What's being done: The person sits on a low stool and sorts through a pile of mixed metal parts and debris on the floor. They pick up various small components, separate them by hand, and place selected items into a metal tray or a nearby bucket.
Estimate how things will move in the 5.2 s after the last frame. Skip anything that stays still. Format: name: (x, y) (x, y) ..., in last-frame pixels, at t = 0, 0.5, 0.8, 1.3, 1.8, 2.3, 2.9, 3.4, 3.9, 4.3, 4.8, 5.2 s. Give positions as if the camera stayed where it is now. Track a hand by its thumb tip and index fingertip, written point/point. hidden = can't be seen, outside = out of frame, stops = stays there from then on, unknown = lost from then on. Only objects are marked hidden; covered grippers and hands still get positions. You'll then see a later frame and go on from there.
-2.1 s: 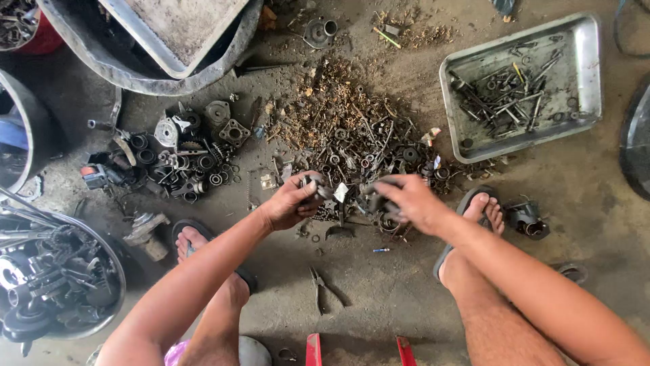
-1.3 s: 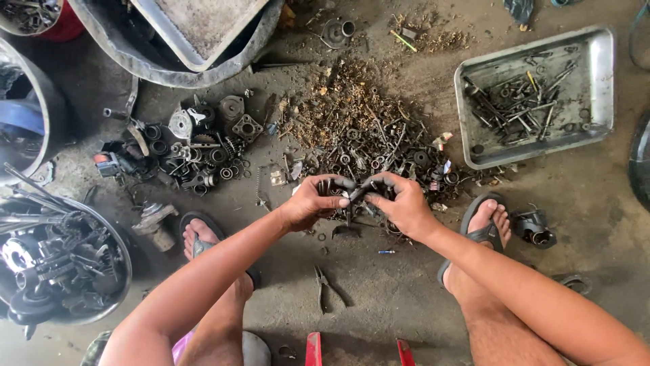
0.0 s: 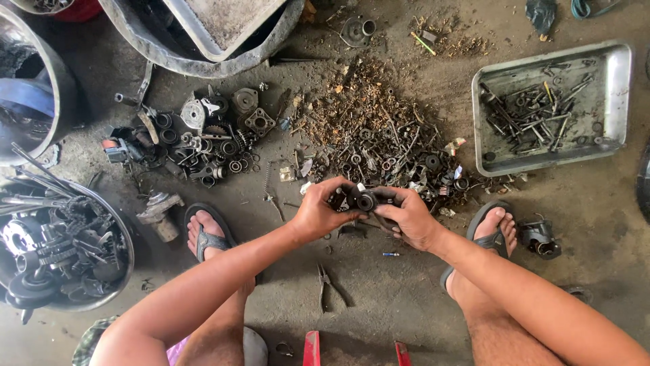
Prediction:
left hand: (365, 215)/(357, 195) (365, 203)/(367, 192) (363, 207)/(364, 198) (361, 207)/(365, 189) (360, 211)/(364, 190) (363, 210)/(368, 175) (219, 178)/(228, 158) (424, 173)/(418, 164) (393, 136)/(388, 129) (382, 208)/(404, 180) (322, 138)/(336, 130) (372, 148)/(370, 134)
right hand: (375, 208)/(372, 195) (378, 195)/(378, 191) (375, 203)/(379, 195) (370, 197)/(380, 191) (373, 200)/(383, 194) (374, 196)/(383, 193) (400, 169)/(386, 202) (453, 151)/(443, 164) (484, 169)/(487, 163) (419, 176)/(429, 154) (421, 168)/(433, 137) (415, 172)/(422, 151)

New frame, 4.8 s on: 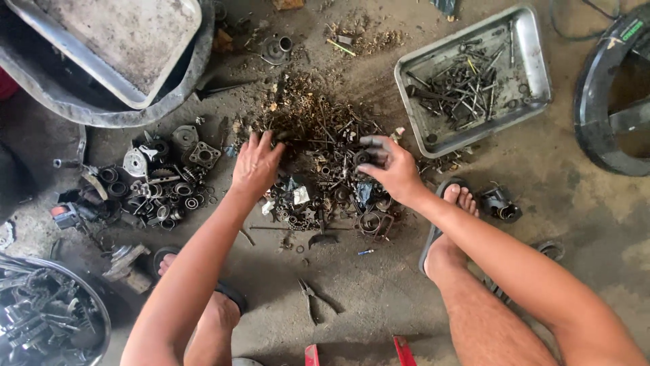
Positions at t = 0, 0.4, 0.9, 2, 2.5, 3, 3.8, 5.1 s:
round black disc with center hole: (364, 159) (356, 165) (349, 178) (350, 180) (350, 178) (350, 177) (446, 57) (446, 57)
left hand: (266, 159)/(279, 148) (312, 160)/(306, 147) (343, 187)/(339, 177) (340, 184)/(338, 179) (340, 186)/(332, 159) (340, 184)/(330, 155) (372, 199)/(390, 191) (345, 173)/(348, 169)
right hand: (360, 169)/(364, 138) (355, 174)/(357, 153) (348, 190)/(351, 171) (355, 184)/(359, 183) (353, 185)/(352, 177) (346, 188)/(352, 163) (407, 193)/(415, 167) (451, 175)/(469, 160)

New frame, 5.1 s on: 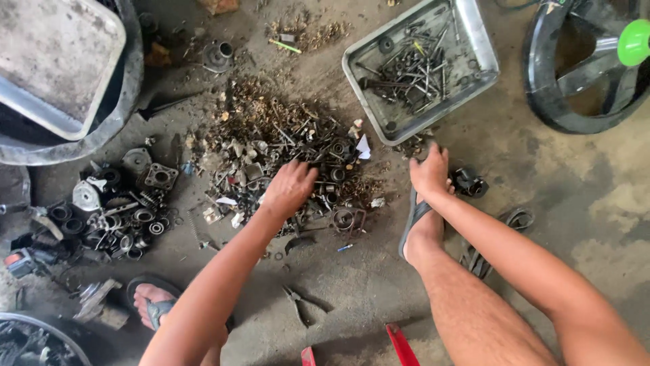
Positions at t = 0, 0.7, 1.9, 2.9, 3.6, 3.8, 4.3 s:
small metal bushing: hidden (291, 196) (307, 207) (303, 217) (310, 218) (318, 210) (178, 226)
left hand: (307, 179)/(309, 174) (293, 207)/(288, 202) (300, 223)/(300, 214) (303, 226)/(298, 213) (315, 230)/(307, 212) (310, 225)/(307, 213) (195, 227)/(179, 216)
right hand: (413, 163)/(428, 145) (337, 190)/(336, 178) (307, 197)/(308, 196) (306, 207)/(307, 200) (316, 210)/(316, 198) (325, 202)/(325, 198) (336, 196)/(337, 190)

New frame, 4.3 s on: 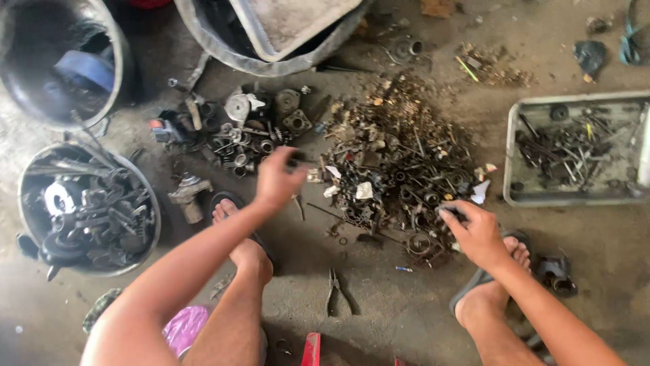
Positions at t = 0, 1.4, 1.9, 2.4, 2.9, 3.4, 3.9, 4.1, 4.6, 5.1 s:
left hand: (307, 169)/(300, 153) (408, 195)/(404, 187) (269, 167)/(274, 150) (402, 182)/(413, 178) (404, 144)/(419, 136) (385, 145)/(396, 132) (376, 117)/(382, 112) (369, 117)/(384, 105) (391, 170)/(399, 163) (391, 162)/(392, 155)
right hand: (445, 211)/(445, 207) (427, 208)/(429, 194) (458, 199)/(458, 192) (435, 190)/(444, 178) (456, 187)/(454, 184) (459, 179)/(466, 174) (477, 173)/(473, 173) (451, 166)/(455, 169) (417, 184)/(422, 170) (458, 184)/(455, 182)

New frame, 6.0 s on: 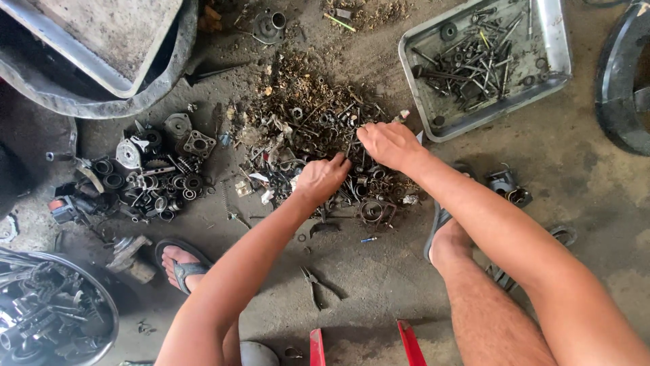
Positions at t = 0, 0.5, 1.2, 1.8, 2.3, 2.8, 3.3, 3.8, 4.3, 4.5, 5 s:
handful of long bolts: (304, 143) (295, 140) (295, 128) (347, 153) (366, 161) (345, 147) (371, 153) (408, 137) (459, 68) stops
left hand: (334, 173)/(342, 165) (299, 138)/(311, 125) (315, 134)/(305, 121) (349, 159)/(350, 150) (345, 162)/(365, 166) (341, 141)/(346, 158) (383, 167)/(375, 145) (395, 194)/(402, 158) (351, 207)/(361, 185) (338, 173)/(342, 172) (331, 148)/(333, 143)
right hand: (369, 137)/(368, 136) (375, 134)/(379, 133) (385, 131)/(381, 124) (392, 145)/(394, 133) (408, 147)/(408, 133) (385, 153)/(391, 149) (383, 138)/(369, 141) (427, 106)/(404, 114) (495, 55)/(504, 39) (448, 84)/(450, 75) (373, 133)/(373, 120)

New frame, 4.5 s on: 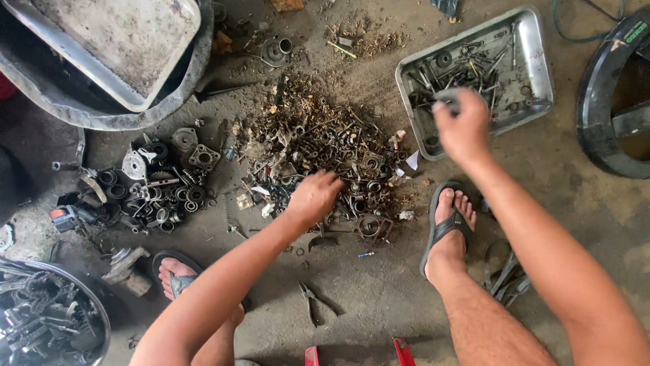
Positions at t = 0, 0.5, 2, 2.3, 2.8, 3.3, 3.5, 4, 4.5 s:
handful of dark bolts and small parts: hidden hidden (387, 151) (370, 135) (388, 126) (360, 149) (368, 138) (362, 137) (457, 90)
left hand: (334, 187)/(338, 186) (328, 164)/(331, 158) (334, 141)/(349, 134) (325, 140)/(335, 137) (279, 122)/(290, 112) (323, 149)/(319, 148) (321, 167)/(313, 157) (329, 126)/(328, 127) (334, 151)/(327, 145)
right hand: (438, 107)/(440, 98) (368, 150)/(368, 138) (385, 143)/(378, 134) (363, 138)/(374, 126) (377, 112)/(378, 106) (357, 152)/(359, 155) (353, 145)/(350, 144) (356, 123)/(355, 120) (445, 87)/(454, 86)

